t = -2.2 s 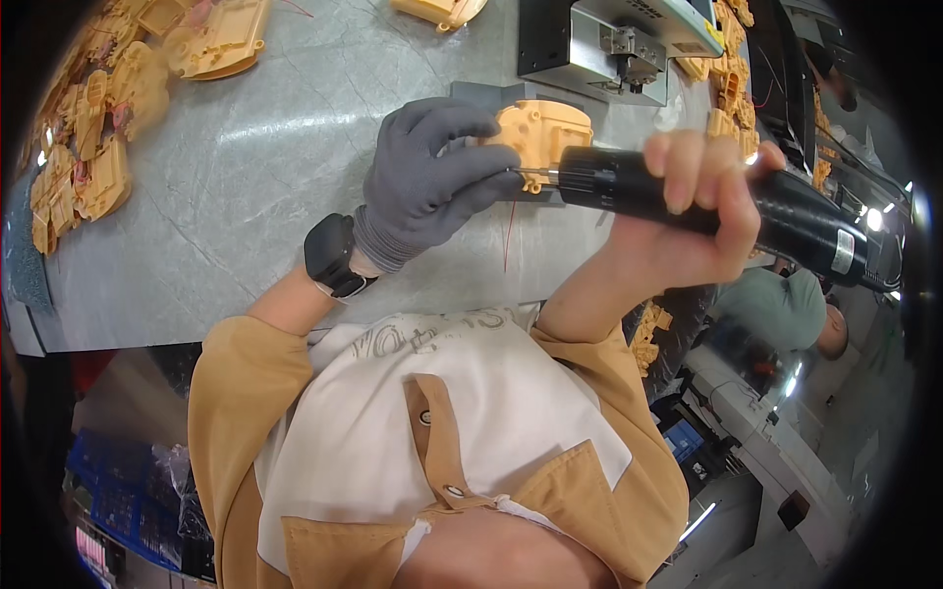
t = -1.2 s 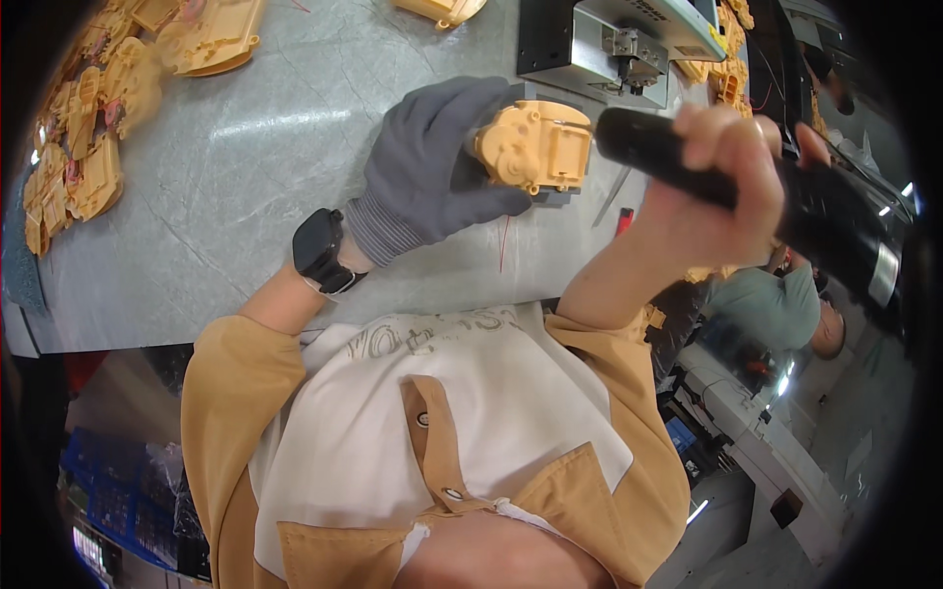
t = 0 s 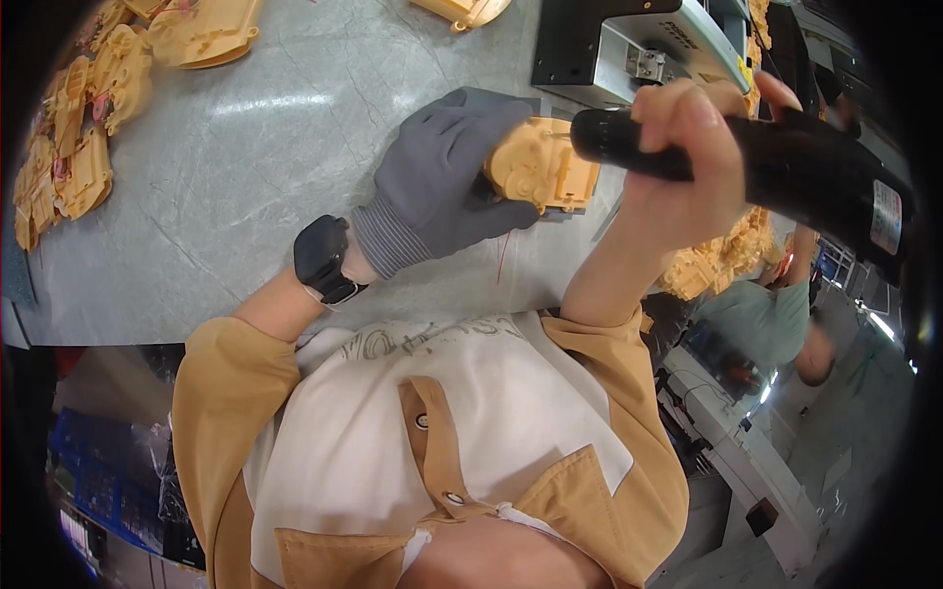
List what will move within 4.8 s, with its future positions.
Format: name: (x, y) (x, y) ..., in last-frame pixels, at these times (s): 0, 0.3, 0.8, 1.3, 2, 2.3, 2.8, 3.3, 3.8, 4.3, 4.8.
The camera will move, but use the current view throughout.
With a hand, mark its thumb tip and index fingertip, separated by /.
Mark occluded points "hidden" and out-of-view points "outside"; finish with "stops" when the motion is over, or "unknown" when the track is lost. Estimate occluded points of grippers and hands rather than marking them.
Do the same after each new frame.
black electric screwdriver: (748, 162) (744, 173) (723, 163) (728, 182) (726, 174) (726, 173) (736, 184) (734, 325) (730, 328) (728, 314) (715, 318)
orange plastic housing: (544, 165) (544, 165) (542, 167) (542, 164) (543, 166) (544, 165) (541, 166) (608, 172) (158, 388) hidden hidden
orange plastic housing: (461, 9) (461, 9) (461, 9) (461, 9) (461, 9) (461, 9) (461, 9) (461, 9) (461, 9) outside (460, 38)
left hand: (515, 203)/(526, 117) (519, 203)/(533, 116) (517, 203)/(528, 119) (522, 204)/(525, 118) (520, 202)/(525, 116) (522, 202)/(525, 118) (520, 201)/(528, 120) (561, 187)/(589, 109) (177, 400)/(162, 369) outside (443, 78)/outside
right hand: (699, 108)/(761, 69) (705, 126)/(763, 77) (691, 134)/(738, 87) (699, 146)/(734, 106) (706, 135)/(720, 114) (711, 140)/(718, 122) (710, 138)/(739, 111) (769, 344)/(799, 327) (750, 325)/(786, 299) (738, 314)/(783, 282) (720, 316)/(752, 285)

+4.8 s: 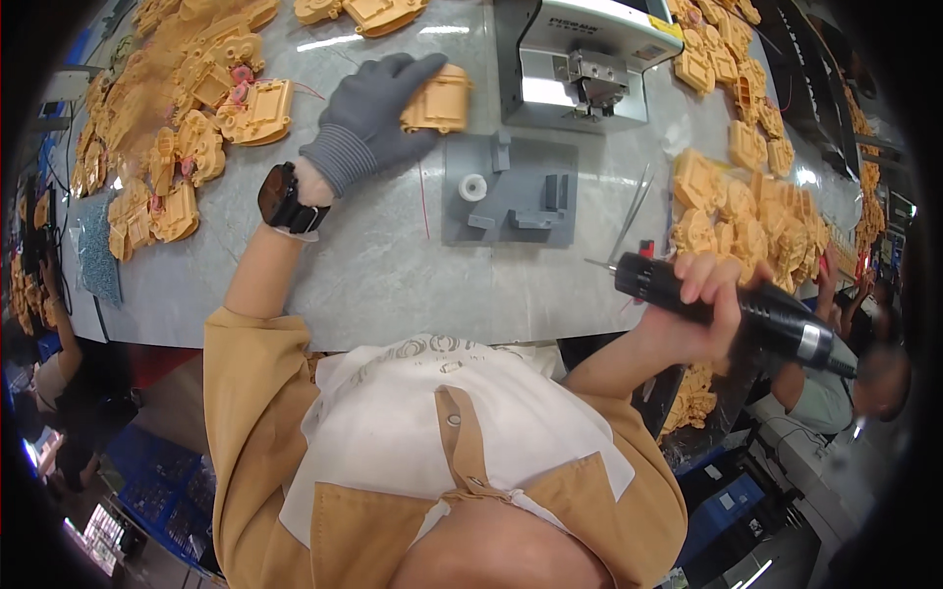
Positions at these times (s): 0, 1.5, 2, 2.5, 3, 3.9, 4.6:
black electric screwdriver: (732, 306) (756, 271) (739, 91) (713, 63) (700, 253) (659, 227) (737, 130)
orange plastic housing: (433, 100) (508, 201) (515, 194) (518, 188) (527, 190) stops
left hand: (429, 134)/(431, 58) (506, 260)/(516, 162) (510, 241)/(517, 146) (504, 233)/(497, 145) (493, 232)/(498, 149) (493, 232)/(502, 154) (496, 231)/(498, 146)
right hand: (735, 300)/(771, 258) (764, 239)/(805, 194) (726, 37)/(758, 8) (660, 25)/(708, 0) (673, 225)/(751, 164) (593, 199)/(691, 146) (683, 81)/(749, 47)

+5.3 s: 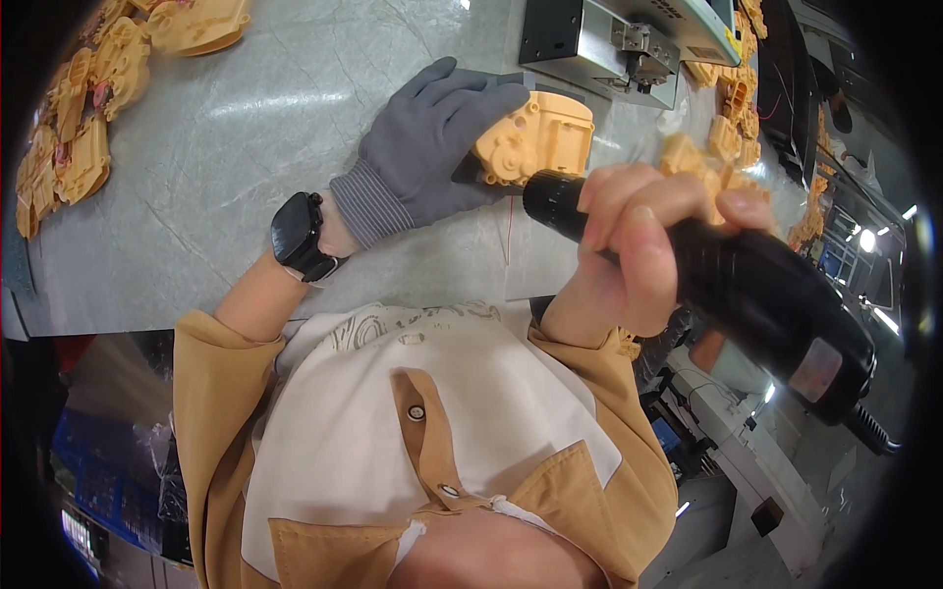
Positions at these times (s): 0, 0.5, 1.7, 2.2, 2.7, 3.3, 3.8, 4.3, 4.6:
black electric screwdriver: (700, 272) (674, 261) (790, 173) (761, 178) (734, 129) (773, 282) (737, 292) (729, 327) (699, 317)
orange plastic housing: (536, 140) (538, 142) (535, 147) (534, 144) (532, 146) (542, 141) (180, 357) hidden hidden
orange plastic housing: (199, 22) (199, 22) (199, 22) (199, 22) (199, 22) (199, 22) (199, 22) outside (479, 94)
left hand: (486, 183)/(525, 88) (492, 185)/(529, 91) (496, 186)/(530, 93) (506, 190)/(514, 89) (500, 192)/(523, 86) (523, 168)/(521, 70) (192, 353)/(184, 333) (204, 38)/outside (429, 86)/outside
right hand: (641, 237)/(748, 180) (603, 227)/(711, 171) (759, 110)/(811, 103) (715, 113)/(779, 85) (675, 76)/(754, 45) (786, 279)/(842, 253) (756, 283)/(785, 256) (732, 324)/(781, 287) (695, 309)/(733, 273)

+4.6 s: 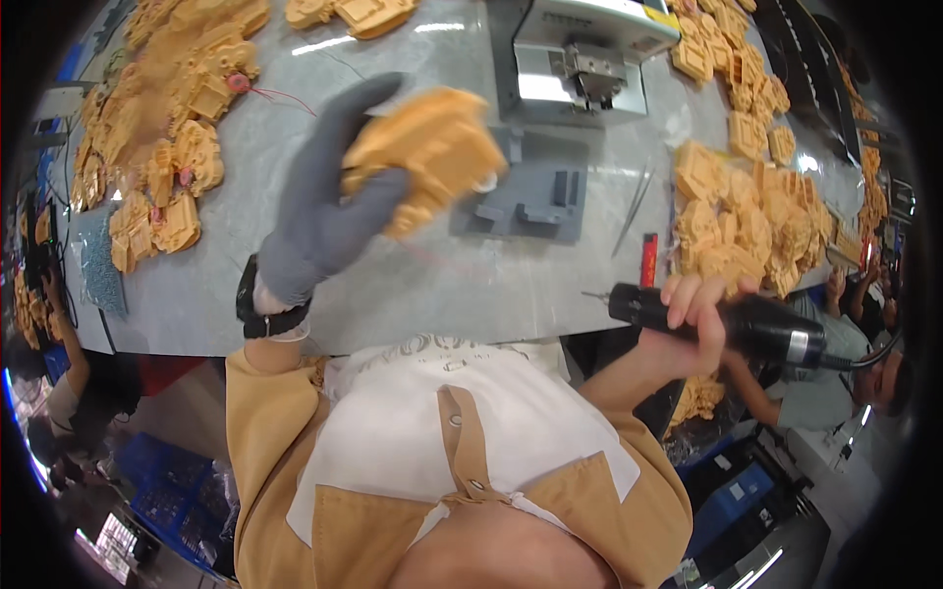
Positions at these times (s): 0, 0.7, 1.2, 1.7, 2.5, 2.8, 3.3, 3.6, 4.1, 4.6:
black electric screwdriver: (718, 321) (705, 309) (706, 305) (777, 120) (702, 250) (682, 218) (652, 203) (655, 229) (714, 57) (618, 256)
orange plastic housing: (424, 159) (529, 187) (530, 191) (502, 187) (508, 180) (510, 181) (510, 181) (508, 182) (514, 180) (520, 178)
left hand: (382, 164)/(373, 88) (523, 153)/(528, 120) (540, 231)/(558, 153) (493, 230)/(499, 146) (497, 225)/(494, 143) (498, 224)/(494, 144) (499, 227)/(498, 143) (498, 229)/(495, 144) (486, 227)/(503, 151) (495, 222)/(508, 149)
right hand: (710, 312)/(749, 262) (704, 300)/(735, 250) (702, 295)/(736, 242) (735, 70)/(783, 47) (654, 203)/(731, 144) (623, 179)/(699, 128) (588, 169)/(670, 123) (614, 195)/(679, 115) (655, 29)/outside (571, 232)/(685, 160)

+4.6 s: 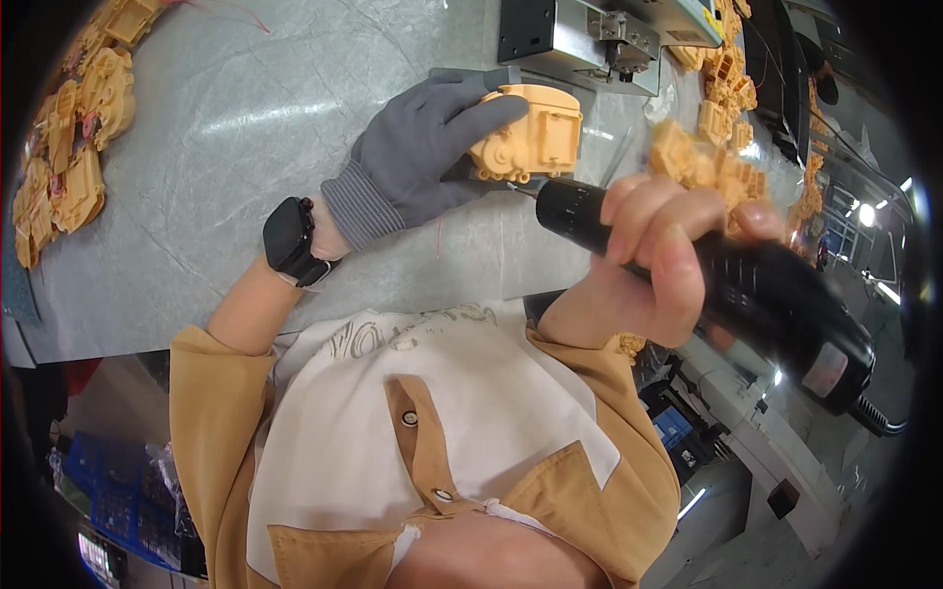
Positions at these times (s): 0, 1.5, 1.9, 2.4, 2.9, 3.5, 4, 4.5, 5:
black electric screwdriver: (707, 272) (777, 170) (751, 162) (722, 117) (685, 93) (700, 106) (746, 323) (710, 223) (718, 285)
orange plastic housing: (526, 134) (524, 136) (522, 134) (523, 137) (526, 134) (521, 134) (537, 120) (192, 361) hidden
left hand: (479, 176)/(525, 101) (480, 178)/(517, 98) (487, 182)/(504, 114) (486, 183)/(507, 116) (488, 183)/(507, 113) (495, 178)/(503, 110) (486, 168)/(524, 73) (193, 373)/(174, 377) (94, 218)/(72, 210)
right hand: (675, 242)/(773, 202) (751, 108)/(806, 102) (721, 118)/(787, 85) (696, 90)/(763, 42) (681, 99)/(738, 36) (665, 76)/(719, 26) (781, 337)/(809, 313) (739, 223)/(757, 189) (733, 275)/(754, 247)

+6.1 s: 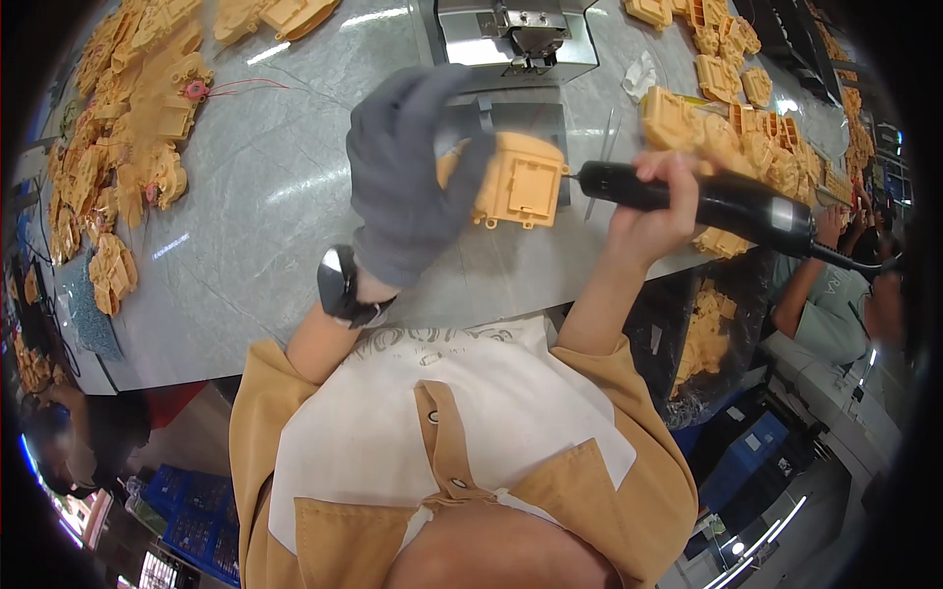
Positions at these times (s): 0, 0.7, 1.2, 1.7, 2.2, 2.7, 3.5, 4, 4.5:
black electric screwdriver: (700, 199) (676, 187) (730, 47) (721, 124) outside (703, 198) (649, 193) (740, 115) (682, 79)
orange plastic housing: (507, 180) (501, 160) (469, 166) (473, 165) stops
left hand: (487, 147)/(477, 90) (498, 208)/(523, 124) (480, 215)/(459, 125) (468, 217)/(454, 123) (475, 212)/(455, 118) (465, 214)/(456, 117) (476, 211)/(461, 120) (468, 212)/(459, 118) (468, 212)/(457, 115)
right hand: (676, 159)/(710, 150) (647, 150)/(680, 134) outside (637, 39)/(707, 5) outside (632, 135)/(724, 71) (563, 152)/(656, 111) (721, 64)/(752, 8) (596, 38)/outside

